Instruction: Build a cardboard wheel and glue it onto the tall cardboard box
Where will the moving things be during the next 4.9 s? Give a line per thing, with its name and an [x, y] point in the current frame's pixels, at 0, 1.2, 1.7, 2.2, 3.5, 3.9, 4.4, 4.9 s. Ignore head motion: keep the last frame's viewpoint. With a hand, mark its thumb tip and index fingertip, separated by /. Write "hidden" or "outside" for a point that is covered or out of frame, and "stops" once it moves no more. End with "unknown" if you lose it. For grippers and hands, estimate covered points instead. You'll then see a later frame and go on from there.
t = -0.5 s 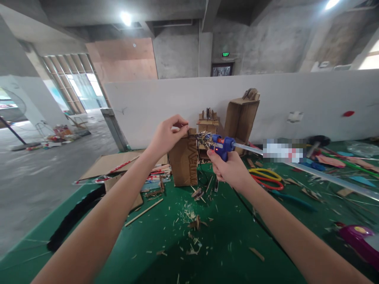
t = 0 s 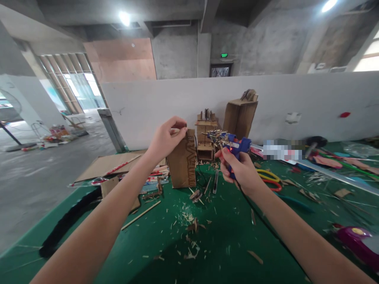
blue hot glue gun: [236, 148] [235, 148] [224, 154] [222, 156] [223, 156] [224, 157] [228, 152] [223, 156]
tall cardboard box with printed edge: [182, 162] [193, 160] [188, 161] stops
left hand: [185, 130]/[187, 126] [175, 149]/[177, 146] [172, 151]/[176, 148] [172, 151]/[177, 147] [171, 145]/[177, 145] [171, 146]/[178, 145] [170, 154]/[175, 146] [171, 154]/[176, 146]
right hand: [222, 148]/[218, 157] [221, 153]/[216, 167] [210, 164]/[217, 179] [208, 167]/[220, 182] [208, 167]/[222, 181] [210, 170]/[220, 183] [213, 165]/[220, 180] [209, 169]/[219, 183]

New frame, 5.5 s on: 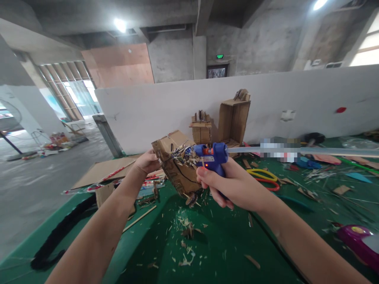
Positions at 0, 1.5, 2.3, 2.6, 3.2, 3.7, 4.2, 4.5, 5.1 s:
blue hot glue gun: [211, 155] [238, 210] stops
tall cardboard box with printed edge: [178, 166] [174, 165] [178, 167] [178, 165] [180, 170] [179, 175] [176, 174] [176, 171] [175, 168]
small cardboard support tab: [188, 231] [188, 231] [188, 231] [188, 231] [188, 231] [188, 231] [188, 231] [188, 231] [194, 217]
left hand: [161, 157]/[167, 151] [171, 156]/[156, 125] [180, 152]/[181, 128] [179, 155]/[158, 117] [182, 156]/[178, 145] [186, 158]/[180, 147] [177, 157]/[173, 147] [173, 157]/[169, 143] [190, 221]/[195, 214]
right hand: [193, 173]/[204, 184] [207, 165]/[203, 153] [192, 165]/[186, 156] [195, 171]/[188, 162] [212, 149]/[210, 149] [230, 140]/[227, 136] [193, 209]/[193, 198] [191, 209]/[188, 195] [211, 182]/[212, 174]

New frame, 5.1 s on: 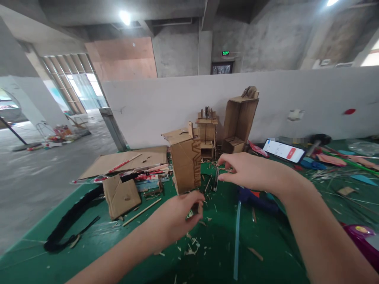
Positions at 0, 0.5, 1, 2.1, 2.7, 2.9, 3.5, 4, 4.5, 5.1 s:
cardboard wheel on a stick axle: [196, 195] [195, 197] [195, 197] [190, 153] [176, 127] [177, 126] [176, 127] [176, 127] [176, 128] [178, 125]
small cardboard support tab: [200, 209] [162, 135] [167, 132] [177, 159] [170, 128] [171, 127] [171, 129] [171, 130] [171, 130] [173, 127]
left hand: [199, 211]/[203, 205] [166, 138]/[160, 129] [171, 135]/[169, 125] [176, 162]/[178, 163] [165, 130]/[168, 135] [167, 129]/[169, 134] [166, 129]/[166, 135] [166, 130]/[166, 135] [167, 130]/[167, 135] [172, 130]/[173, 132]
right hand: [220, 175]/[220, 168] [264, 196]/[260, 191] [256, 202]/[255, 195] [192, 165]/[183, 139] [192, 139]/[195, 120] [192, 140]/[193, 121] [191, 140]/[191, 124] [192, 141]/[191, 127] [192, 140]/[190, 128] [192, 139]/[190, 124]

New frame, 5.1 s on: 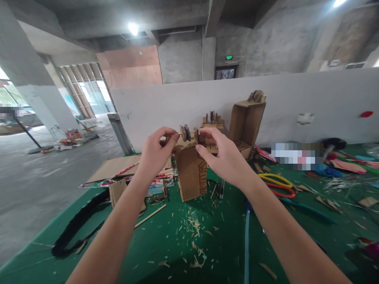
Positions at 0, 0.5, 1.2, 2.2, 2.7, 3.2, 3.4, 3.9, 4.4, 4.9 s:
small cardboard support tab: [180, 134] [181, 134] [162, 135] [175, 138] stops
left hand: [179, 136]/[179, 139] [179, 133]/[180, 136] [163, 135]/[171, 125] [177, 139]/[180, 129] [178, 140]/[181, 130] [178, 141]/[181, 131] [178, 141]/[180, 131] [178, 141]/[180, 131] stops
right hand: [199, 147]/[197, 131] [191, 159]/[181, 146] [188, 158]/[184, 136] stops

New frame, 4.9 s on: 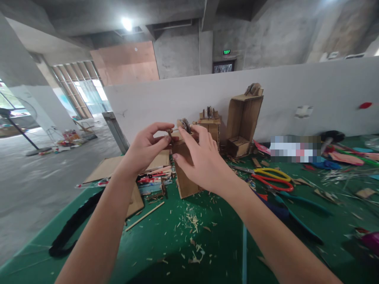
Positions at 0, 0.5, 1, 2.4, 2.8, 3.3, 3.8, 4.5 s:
right hand: [180, 154]/[179, 129] [180, 155]/[179, 129] [179, 155]/[178, 130] [204, 141]/[193, 125] [203, 141]/[190, 124] [203, 141]/[189, 123] [200, 143]/[188, 123] [206, 136]/[192, 119]

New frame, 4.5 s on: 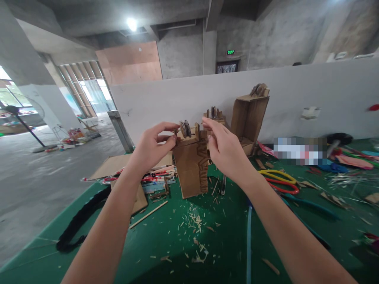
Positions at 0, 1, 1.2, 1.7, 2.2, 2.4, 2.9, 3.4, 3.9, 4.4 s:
right hand: [213, 137]/[199, 119] [202, 131]/[192, 125] stops

